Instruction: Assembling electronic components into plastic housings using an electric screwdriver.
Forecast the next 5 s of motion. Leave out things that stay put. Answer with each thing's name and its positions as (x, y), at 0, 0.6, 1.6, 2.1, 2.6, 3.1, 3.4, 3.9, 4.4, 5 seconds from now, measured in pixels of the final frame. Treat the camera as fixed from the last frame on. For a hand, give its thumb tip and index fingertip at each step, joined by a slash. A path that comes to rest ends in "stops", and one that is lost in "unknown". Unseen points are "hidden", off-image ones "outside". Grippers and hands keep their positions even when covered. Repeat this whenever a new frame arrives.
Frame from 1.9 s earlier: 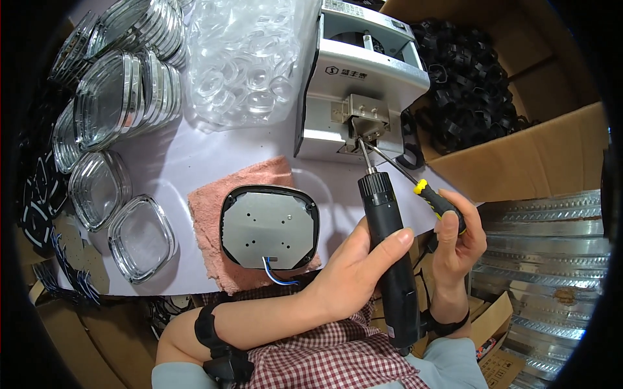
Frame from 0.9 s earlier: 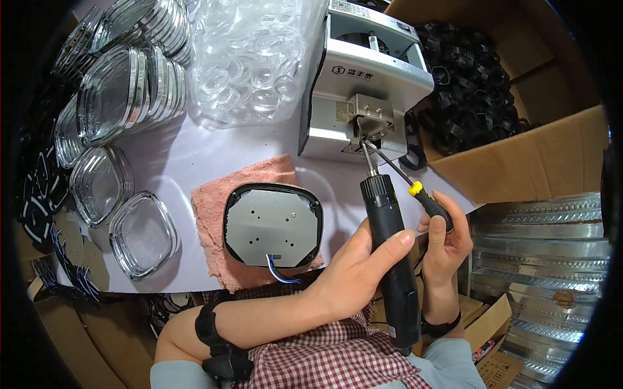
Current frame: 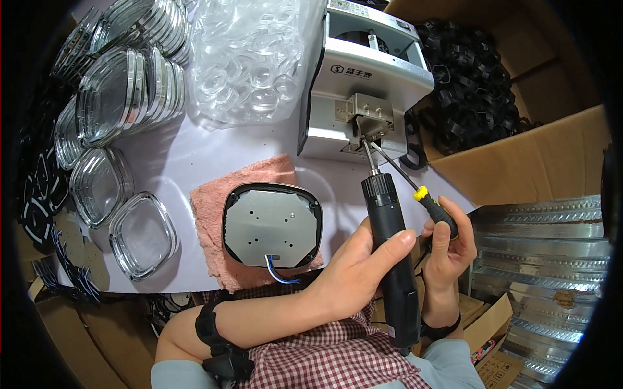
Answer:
black electric screwdriver: (395, 256) (394, 256) (394, 257) (395, 254) (395, 256) (388, 261) (388, 261) (386, 263) (377, 269) (403, 268)
yellow and black hand screwdriver: (422, 195) (423, 195) (415, 192) (419, 193) (416, 196) (415, 192) (404, 194) (414, 194) (396, 198) (407, 189)
left hand: (407, 230)/(403, 228) (408, 231)/(406, 233) (410, 232)/(406, 226) (410, 229)/(406, 225) (409, 229)/(405, 227) (401, 235)/(399, 228) (402, 236)/(399, 225) (400, 241)/(397, 234) (382, 246)/(378, 252) (416, 249)/(409, 253)
right hand: (439, 224)/(443, 202) (438, 224)/(442, 202) (425, 221)/(435, 199) (427, 223)/(438, 202) (425, 223)/(439, 205) (432, 218)/(432, 198) (410, 222)/(426, 203) (433, 221)/(431, 202) (412, 221)/(416, 203) outside

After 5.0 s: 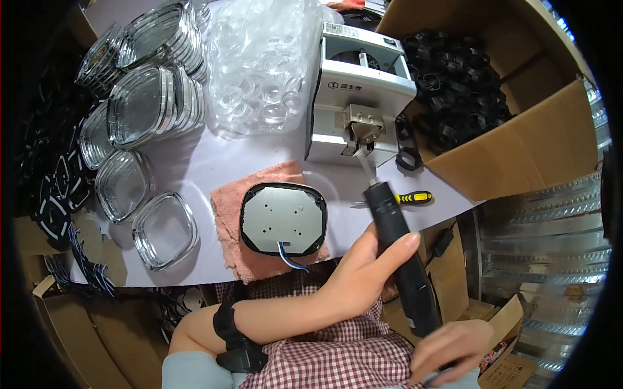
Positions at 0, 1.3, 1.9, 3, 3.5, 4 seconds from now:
black electric screwdriver: (402, 255) (518, 189) (516, 227) (413, 333) (417, 327) (419, 323)
yellow and black hand screwdriver: (401, 198) (401, 198) (401, 198) (384, 176) (466, 191) hidden
left hand: (412, 235)/(407, 243) (402, 210)/(405, 203) (423, 223)/(439, 176) (407, 349)/(418, 313) (407, 355)/(421, 314) (407, 348)/(421, 309)
right hand: (443, 386)/(417, 382) (558, 210)/(547, 171) (557, 234)/(545, 207) (418, 215)/(427, 195) (503, 190)/(504, 182) (515, 188)/(522, 190)

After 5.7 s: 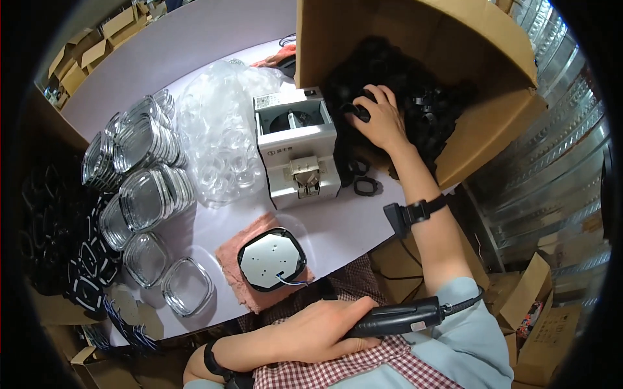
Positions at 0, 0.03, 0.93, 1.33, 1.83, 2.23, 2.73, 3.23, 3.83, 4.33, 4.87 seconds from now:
black electric screwdriver: (385, 321) (386, 322) (385, 310) (389, 301) (368, 239) (397, 204) (371, 154) (362, 153) (342, 159) (381, 147) (359, 149)
lamp housing with metal plate and wires: (272, 260) (272, 260) (272, 260) (272, 260) (277, 256) (280, 246) (282, 247) (280, 246) (282, 248) (274, 248) (272, 245)
left hand: (376, 344)/(373, 314) (377, 345)/(374, 315) (380, 333)/(369, 305) (374, 326)/(354, 297) (304, 286)/(260, 240) (303, 286)/(261, 223) (301, 282)/(263, 222) (296, 281)/(262, 227) (273, 268)/(251, 242) (265, 262)/(247, 241) (275, 251)/(270, 247)
right hand: (350, 118)/(356, 103) (351, 122)/(356, 106) (375, 136)/(373, 109) (402, 337)/(364, 288) (426, 225)/(402, 206) (469, 168)/(447, 148) (450, 121)/(418, 93) (441, 130)/(400, 94) (402, 135)/(374, 103) (452, 75)/(415, 63) (395, 68)/(365, 67)

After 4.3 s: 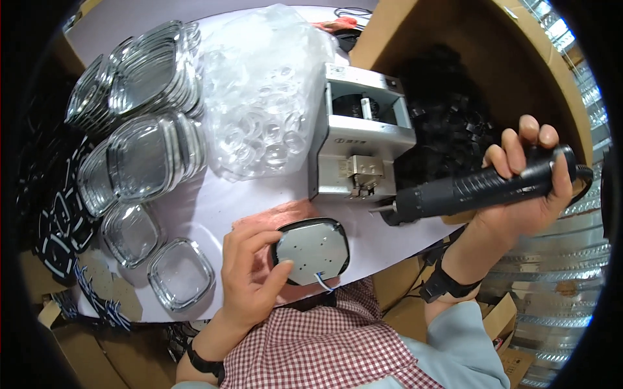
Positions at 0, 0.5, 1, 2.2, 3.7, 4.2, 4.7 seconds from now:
black electric screwdriver: (482, 190) (491, 199) (445, 146) (435, 277) (349, 280) (295, 333) (469, 261)
left hand: (292, 264)/(277, 235) (314, 257)/(310, 252) (298, 254)/(298, 247) (278, 249)/(301, 256) (322, 280)/(293, 224) unknown
right hand: (566, 167)/(550, 140) (556, 150)/(532, 126) (414, 100)/(408, 92) (549, 306)/(555, 265) (395, 320)/(425, 255) (296, 358)/(306, 340) (551, 286)/(564, 238)

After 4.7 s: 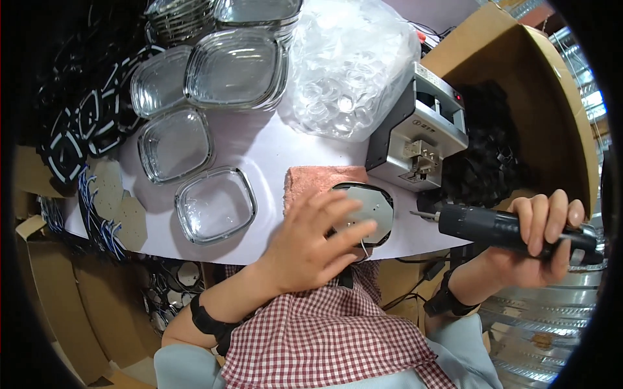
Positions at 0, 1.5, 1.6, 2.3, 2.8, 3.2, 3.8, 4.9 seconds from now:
black electric screwdriver: (506, 230) (484, 239) (479, 234) (387, 181) (324, 190) (280, 172) (347, 173) (396, 237)
lamp housing with metal plate and wires: (358, 215) (313, 252) (310, 249) (195, 302) (170, 304) hidden hidden hidden
clear plastic lamp cover: (215, 204) (215, 204) (215, 204) (215, 204) (215, 204) (228, 205) (267, 189) (348, 226)
black and white square frame insert: hidden hidden hidden (55, 166) (55, 166) (55, 166) (54, 158) (345, 227)
left hand: (355, 264)/(366, 215) (308, 275)/(308, 272) (315, 274)/(319, 271) (174, 291)/(175, 291) (171, 305)/(168, 306) (112, 271)/(112, 270) (104, 141)/(93, 133) (296, 258)/(315, 244)
right hand: (565, 250)/(572, 220) (526, 241)/(530, 202) (530, 237)/(530, 195) (377, 161)/(359, 121) (294, 204)/(302, 183) (267, 183)/(274, 161) (323, 169)/(333, 145) (375, 228)/(373, 214)

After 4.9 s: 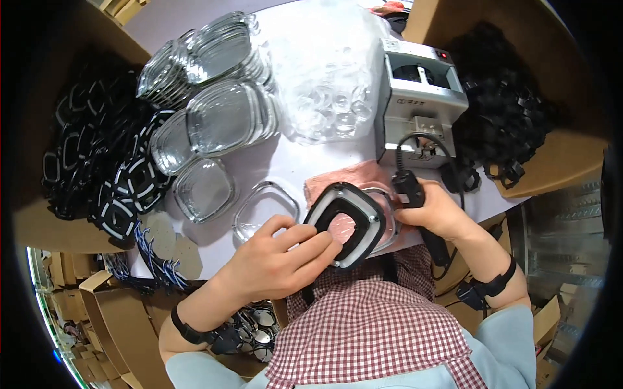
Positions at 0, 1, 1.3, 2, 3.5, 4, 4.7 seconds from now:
black electric screwdriver: (422, 219) (417, 217) (417, 217) (417, 219) (416, 221) (514, 173) (487, 136)
clear plastic lamp cover: (368, 220) (367, 219) (364, 221) (360, 224) (359, 227) (358, 231) (360, 221)
black and white square frame insert: (344, 225) (354, 218) (354, 211) (345, 205) (358, 221) (358, 225) (359, 216)
left hand: (318, 260)/(332, 244) (332, 260)/(349, 240) (375, 241)/(373, 202) (323, 213)/(313, 188) (337, 223)/(326, 225) (335, 230)/(324, 220) (337, 219)/(328, 213)
right hand: (397, 215)/(395, 201) (393, 216)/(389, 201) (392, 217)/(390, 202) (392, 220)/(390, 209) (385, 217)/(387, 205) (562, 148)/(538, 120) (463, 135)/(466, 100)

